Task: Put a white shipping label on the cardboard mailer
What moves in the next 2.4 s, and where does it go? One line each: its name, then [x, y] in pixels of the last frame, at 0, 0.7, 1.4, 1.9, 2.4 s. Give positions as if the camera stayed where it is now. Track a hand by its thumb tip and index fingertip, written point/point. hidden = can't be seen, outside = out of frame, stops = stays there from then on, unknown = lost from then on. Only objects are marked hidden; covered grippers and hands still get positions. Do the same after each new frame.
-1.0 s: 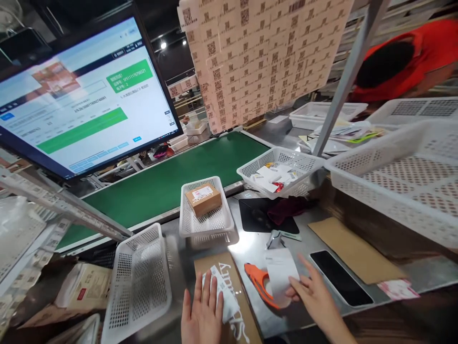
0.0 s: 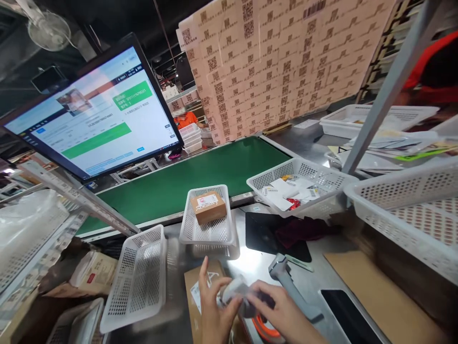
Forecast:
white shipping label: [238, 294] [263, 319] [262, 323] [267, 335] [272, 333]
left hand: [236, 296]/[229, 284] [240, 301]/[241, 293] [242, 298]/[237, 290] [246, 307]/[244, 312] [195, 295]/[209, 271]

